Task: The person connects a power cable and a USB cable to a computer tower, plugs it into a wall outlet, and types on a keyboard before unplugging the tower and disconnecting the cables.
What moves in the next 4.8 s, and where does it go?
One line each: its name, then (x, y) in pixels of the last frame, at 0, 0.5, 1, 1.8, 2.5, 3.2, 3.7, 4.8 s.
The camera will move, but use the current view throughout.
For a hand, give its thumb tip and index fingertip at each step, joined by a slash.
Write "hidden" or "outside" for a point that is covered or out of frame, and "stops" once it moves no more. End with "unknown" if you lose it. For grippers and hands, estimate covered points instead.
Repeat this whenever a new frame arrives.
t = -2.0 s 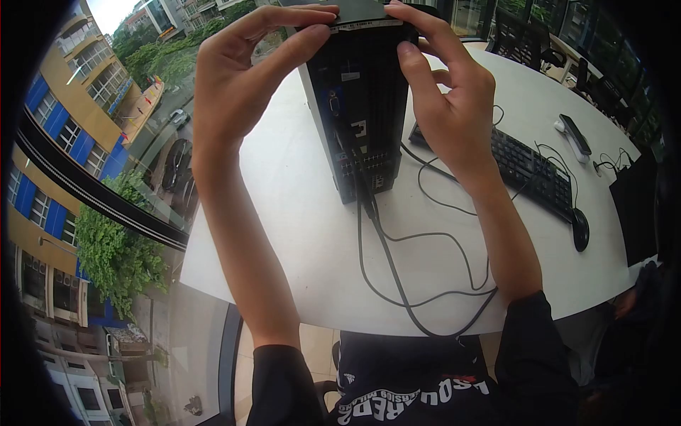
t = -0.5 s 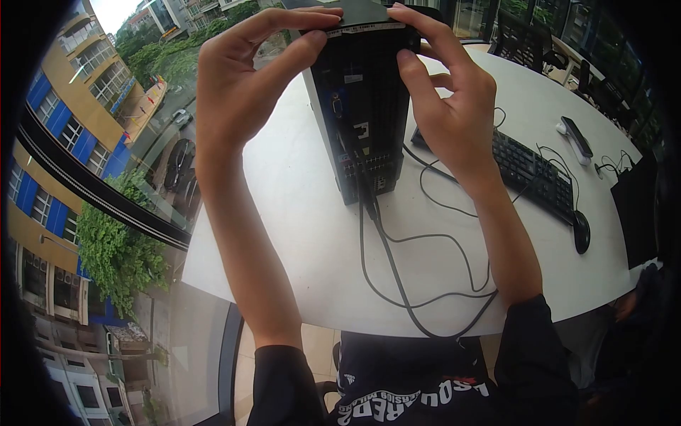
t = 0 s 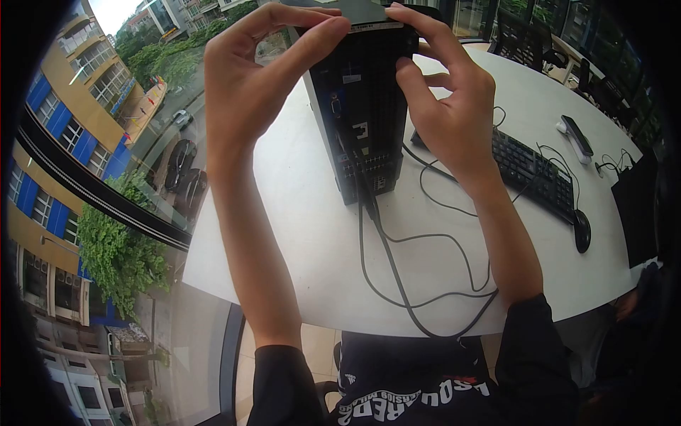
black computer tower: (358, 103) (360, 102) (354, 110) (359, 90) (336, 106) (318, 109) (298, 122) (279, 142)
left hand: (324, 36)/(323, 23) (332, 41)/(330, 26) (336, 35)/(331, 13) (246, 21)/(264, 9) (222, 73)/(228, 86) (223, 77)/(253, 90) (195, 117)/(213, 119) (162, 173)/(184, 154)
right hand: (406, 59)/(395, 10) (407, 65)/(395, 7) (346, 80)/(389, 11) (329, 91)/(389, 16) (337, 122)/(395, 20) (361, 117)/(404, 20) (376, 121)/(394, 19) (392, 125)/(405, 36)

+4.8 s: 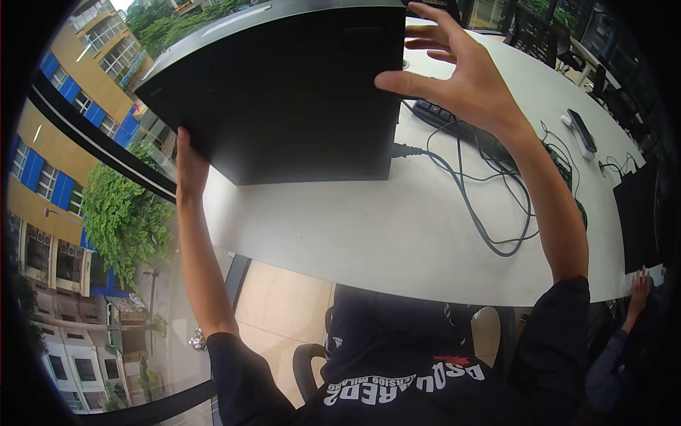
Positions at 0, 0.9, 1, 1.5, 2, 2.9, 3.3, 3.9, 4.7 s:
black computer tower: (287, 96) (274, 102) (272, 103) (225, 118) (223, 119) (254, 117) (271, 121) (265, 125) (275, 100)
left hand: (177, 125)/(198, 111) (185, 164)/(195, 144) (191, 174)/(198, 152) (199, 188)/(180, 193) (219, 222)/(176, 194) (321, 209)/(276, 194) (349, 210)/(302, 192) (335, 225)/(323, 209) (317, 194)/(304, 173)
right hand: (384, 77)/(403, 9) (382, 51)/(377, 26) (380, 56)/(374, 30) (276, 37)/(290, 16) (315, 91)/(333, 47) (315, 229)/(335, 113) (338, 228)/(347, 117) (351, 227)/(357, 157) (349, 197)/(347, 145)

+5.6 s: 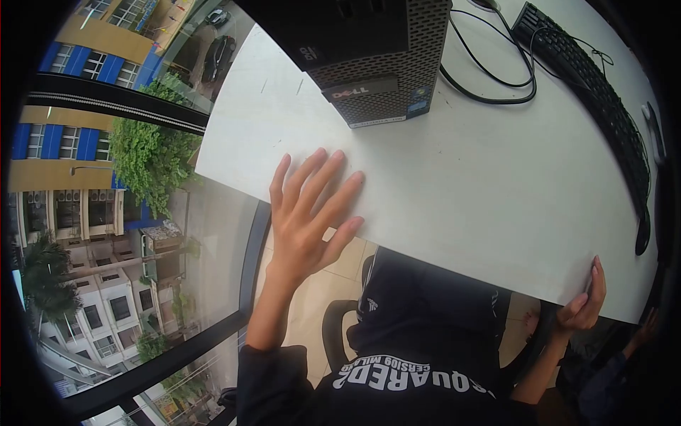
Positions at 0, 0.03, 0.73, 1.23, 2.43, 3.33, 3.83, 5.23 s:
black power cable: (495, 101) (495, 101) (495, 101) (495, 101) (495, 101) (518, 176) (515, 274) (511, 356)
left hand: (350, 213)/(354, 177) (352, 212)/(358, 177) (362, 225)/(372, 202) (317, 274)/(312, 270) (502, 133)/(488, 127) (503, 163)/(505, 154) (482, 233)/(481, 254) (427, 317)/(422, 317)
right hand: (587, 294)/(598, 266) (588, 294)/(598, 265) (588, 295)/(593, 278) (579, 294)/(584, 283) (476, 292)/(476, 287) (472, 284)/(476, 275) (489, 271)/(499, 260) (518, 268)/(507, 257)

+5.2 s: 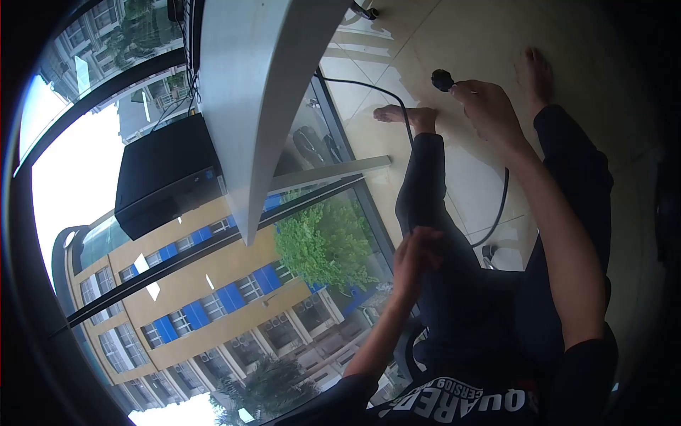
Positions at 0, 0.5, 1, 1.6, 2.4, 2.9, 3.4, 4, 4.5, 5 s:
black power cable: (492, 229) (505, 226) (536, 186) (445, 82) (377, 74) (378, 78) (370, 75) (194, 98) stops
left hand: (414, 230)/(432, 231) (525, 256)/(526, 256) (500, 227)/(504, 224) (399, 117)/(419, 114) (268, 43)/(278, 45) (255, 42)/(261, 48) (254, 41)/(260, 54) (271, 53)/(267, 49) (227, 94)/(247, 56) (232, 91)/(240, 61)
right hand: (459, 90)/(454, 94) (448, 113)/(457, 100) (433, 152)/(440, 152) (438, 130)/(428, 118) (448, 159)/(451, 143) (450, 164)/(453, 150) (457, 174)/(459, 151) (482, 145)/(485, 130) (499, 169)/(499, 157) (452, 135)/(453, 122)

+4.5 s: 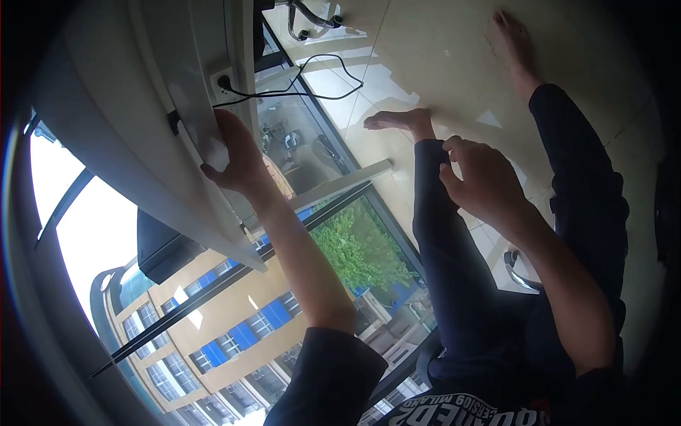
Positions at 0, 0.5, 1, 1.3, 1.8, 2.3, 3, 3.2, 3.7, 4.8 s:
black keyboard: hidden hidden (191, 35) (191, 35) (191, 35) (188, 36) (207, 23) (212, 39) (227, 47) (215, 65)
left hand: (200, 158)/(206, 122) (207, 150)/(204, 125) (292, 121)/(311, 104) (355, 193)/(364, 187) (339, 217)/(339, 181) (170, 138)/(171, 136) (189, 123)/(188, 122) (195, 147)/(193, 143) (200, 144)/(198, 138) (207, 152)/(186, 149)
right hand: (455, 165)/(456, 151) (392, 145)/(394, 130) (287, 57)/(303, 55) outside (160, 23)/outside (327, 238)/(331, 200) (175, 86)/(151, 66) (177, 91)/(152, 75) (172, 100)/(146, 92) (182, 102)/(151, 90)

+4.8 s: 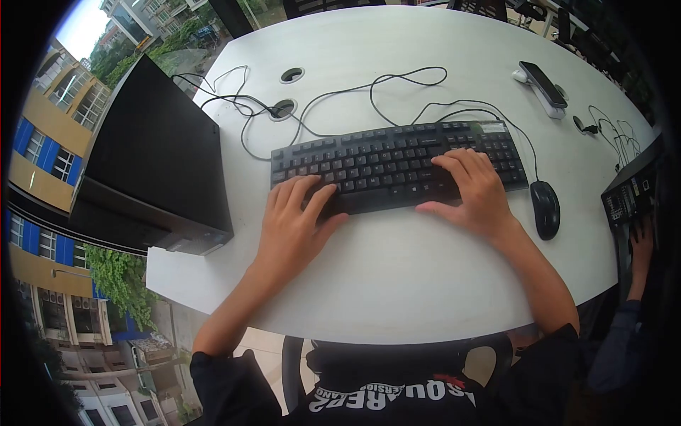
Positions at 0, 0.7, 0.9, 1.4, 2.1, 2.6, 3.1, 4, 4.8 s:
left hand: (338, 219)/(332, 186) (344, 213)/(340, 177) (341, 214)/(338, 178) (314, 194)/(297, 149) (334, 209)/(326, 161) (343, 206)/(332, 163) (352, 209)/(340, 163) (340, 201)/(320, 152) (342, 204)/(334, 158)
right hand: (424, 208)/(441, 162) (410, 193)/(410, 150) (418, 184)/(427, 132) (415, 187)/(421, 130) (410, 190)/(419, 130) (399, 196)/(403, 148) (404, 182)/(428, 120) (407, 184)/(418, 123) (403, 187)/(409, 135)

